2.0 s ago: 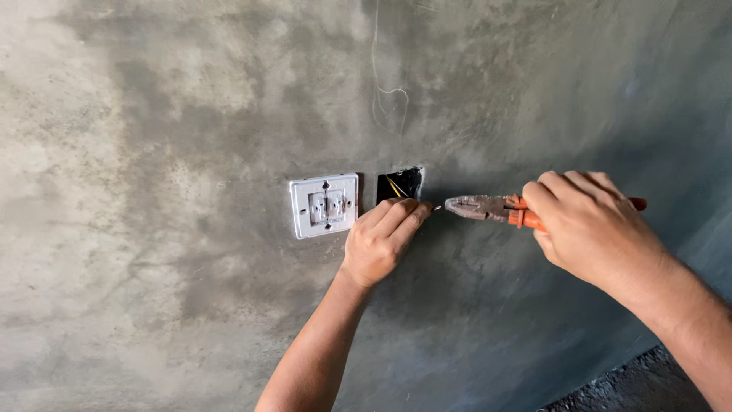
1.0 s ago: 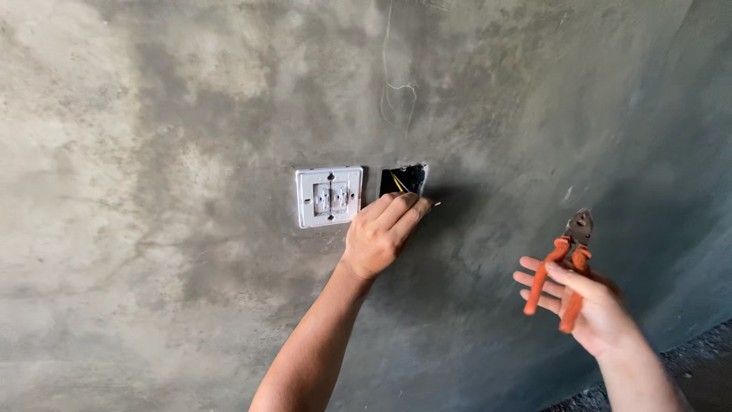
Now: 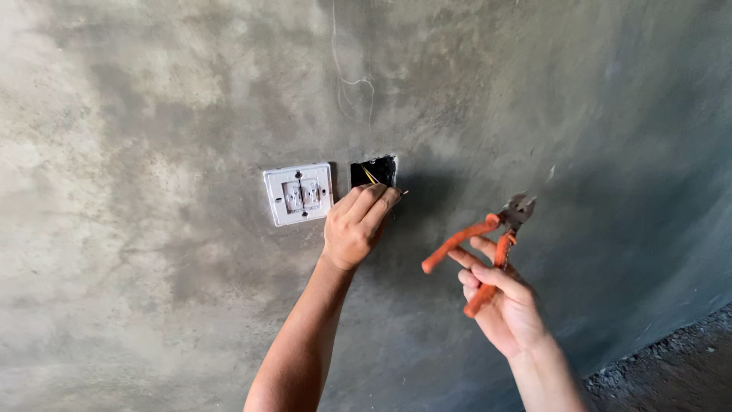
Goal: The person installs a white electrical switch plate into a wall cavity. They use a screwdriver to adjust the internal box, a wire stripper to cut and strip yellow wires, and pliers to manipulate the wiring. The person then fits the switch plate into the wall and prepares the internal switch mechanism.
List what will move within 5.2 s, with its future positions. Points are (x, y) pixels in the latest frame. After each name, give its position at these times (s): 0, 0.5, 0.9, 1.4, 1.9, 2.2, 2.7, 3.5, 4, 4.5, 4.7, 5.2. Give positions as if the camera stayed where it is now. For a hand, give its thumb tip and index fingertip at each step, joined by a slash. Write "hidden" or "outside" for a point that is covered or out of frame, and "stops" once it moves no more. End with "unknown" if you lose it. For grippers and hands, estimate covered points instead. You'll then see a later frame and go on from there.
orange-handled pliers: (494, 239) (474, 233) (538, 201) (526, 158) (514, 166) (508, 166) (507, 163) (514, 205) (508, 183) (507, 170) stops
yellow and black wires: (375, 181) (375, 181) (375, 175) (384, 167) (384, 168) (384, 168) (384, 170) (381, 172) (382, 173) (382, 174) stops
left hand: (393, 202)/(396, 188) (394, 197)/(397, 188) (398, 193)/(399, 181) (399, 192)/(407, 178) (399, 192)/(408, 177) (399, 192)/(407, 179) (398, 193)/(408, 180) (397, 196)/(405, 181) (398, 196)/(405, 182) (398, 199)/(406, 183) stops
right hand: (485, 265)/(478, 239) (460, 249)/(452, 244) (511, 229)/(511, 218) (549, 171)/(550, 161) (539, 161)/(546, 154) (535, 156)/(553, 155) (538, 143)/(555, 150) (513, 228)/(527, 212) (531, 167)/(524, 145) (531, 147)/(525, 131) (528, 147)/(522, 131) (523, 146)/(533, 142)

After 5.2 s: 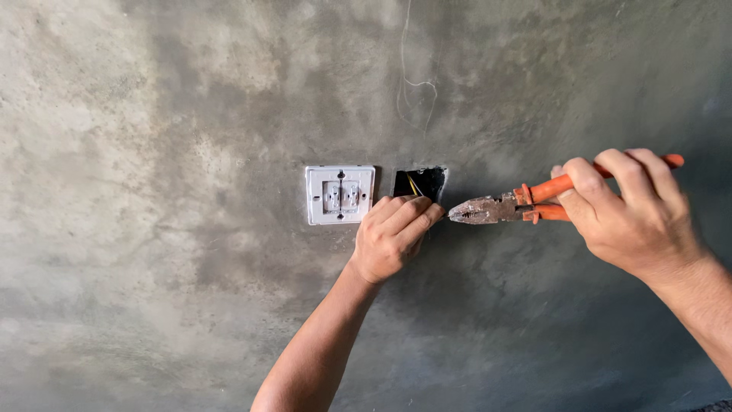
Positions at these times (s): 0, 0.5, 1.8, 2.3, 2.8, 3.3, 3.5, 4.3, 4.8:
orange-handled pliers: (542, 203) (524, 245) (533, 221) (545, 235) (537, 228) (528, 246) (515, 260) stops
left hand: (435, 216)/(441, 204) (429, 218)/(439, 201) (430, 220)/(438, 205) (434, 221)/(439, 205) (437, 222)/(438, 206) (427, 227)/(437, 210) (423, 227)/(434, 210) (421, 226)/(433, 212) (427, 225)/(433, 212)
right hand: (568, 179)/(578, 176) (524, 264)/(538, 270) (538, 220)/(561, 222) (539, 263)/(553, 234) (559, 222)/(563, 192) (526, 246)/(545, 243) (509, 280)/(517, 270) (507, 277)/(515, 276) (509, 276)/(523, 273)

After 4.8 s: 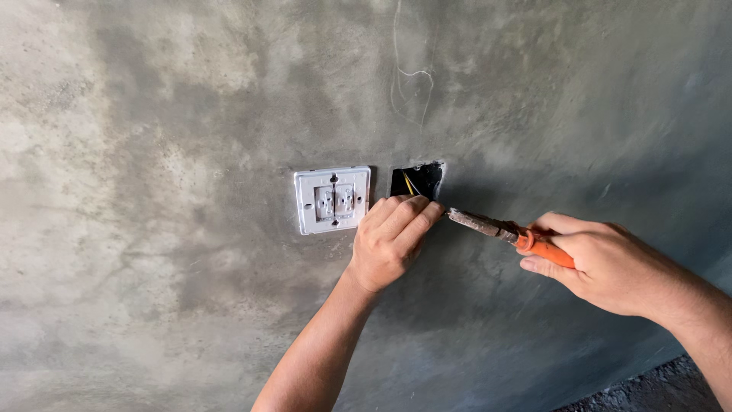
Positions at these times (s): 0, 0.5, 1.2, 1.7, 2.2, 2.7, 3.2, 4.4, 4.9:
orange-handled pliers: (527, 241) (534, 238) (553, 228) (527, 236) (524, 235) (553, 222) (445, 211) (509, 163) (491, 183)
yellow and black wires: (414, 192) (416, 195) (410, 191) (413, 189) (413, 189) (411, 183) (417, 183) (456, 185) (445, 190)
left hand: (432, 217)/(438, 203) (430, 220)/(440, 205) (424, 217)/(434, 201) (426, 217)/(436, 200) (426, 220)/(436, 201) (434, 216)/(434, 202) (428, 217)/(433, 199) (438, 197)/(439, 191) (439, 210)/(413, 217)
right hand: (523, 264)/(537, 258) (524, 261)/(549, 253) (537, 247)/(546, 237) (520, 252)/(533, 245) (523, 244)/(541, 240) (550, 236)/(559, 230) (429, 235)/(421, 236) (481, 191)/(485, 200) (470, 208)/(471, 210)

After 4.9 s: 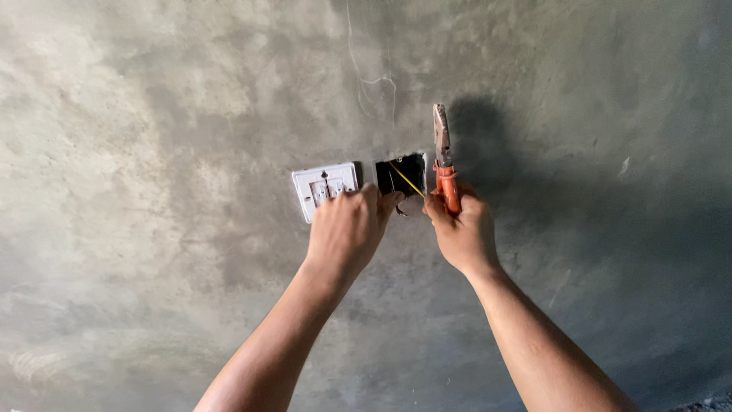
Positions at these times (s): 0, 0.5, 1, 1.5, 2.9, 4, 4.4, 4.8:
orange-handled pliers: (446, 175) (492, 269) outside outside hidden hidden hidden hidden
left hand: (391, 196)/(376, 204) (375, 274)/(380, 290) outside outside outside outside outside outside
right hand: (428, 197)/(433, 199) (471, 285)/(464, 288) outside outside outside outside outside outside

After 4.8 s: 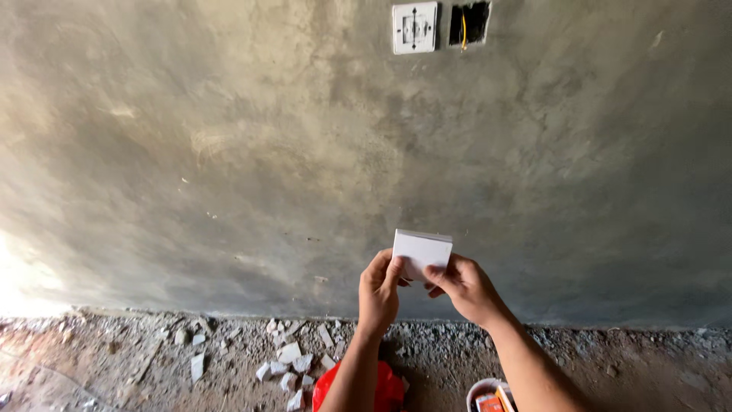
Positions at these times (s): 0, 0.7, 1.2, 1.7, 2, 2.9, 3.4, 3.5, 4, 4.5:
white double-rocker switch cover plate: (421, 254) (435, 187) (450, 123) (452, 104) (435, 108) (431, 36) (419, 29) (419, 30) (418, 35) (414, 39)
left hand: (396, 258)/(408, 254) (420, 205)/(414, 173) (436, 131)/(413, 101) (439, 123)/(420, 90) (399, 92)/(403, 92) (425, 57)/(404, 19) (410, 59)/(400, 1) (408, 59)/(401, 2) (405, 67)/(400, 11) (402, 69)/(401, 15)
right hand: (429, 266)/(422, 261) (448, 174)/(446, 184) (465, 108)/(460, 125) (470, 93)/(464, 107) (459, 108)/(456, 111) (433, 71)/(441, 2) (429, 57)/outside (432, 56)/outside (429, 57)/(423, 6) (428, 61)/(422, 10)

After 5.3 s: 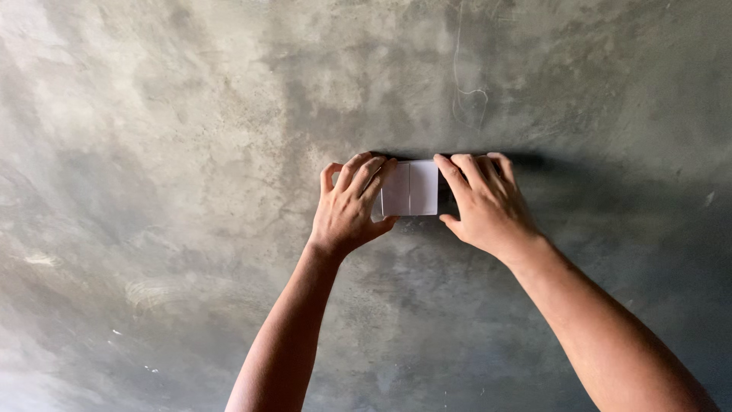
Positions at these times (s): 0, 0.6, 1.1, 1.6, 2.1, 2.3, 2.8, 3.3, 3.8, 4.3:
white double-rocker switch cover plate: (409, 188) (408, 190) (412, 195) (411, 194) (417, 202) (420, 209) (423, 201) (433, 189) (432, 169) (430, 179)
left hand: (393, 217)/(393, 159) (396, 220)/(390, 164) (396, 221)/(394, 165) (395, 220)/(393, 165) (405, 232)/(395, 173) (406, 223)/(394, 183) (402, 172)/(392, 168) (417, 164)/(384, 149) (423, 155)/(391, 143) (420, 199)/(395, 132)
right hand: (444, 214)/(438, 156) (431, 214)/(434, 164) (437, 220)/(439, 165) (424, 220)/(421, 170) (425, 224)/(428, 173) (430, 218)/(432, 179) (440, 181)/(443, 171) (436, 166)/(464, 140) (444, 159)/(470, 135) (447, 195)/(453, 128)

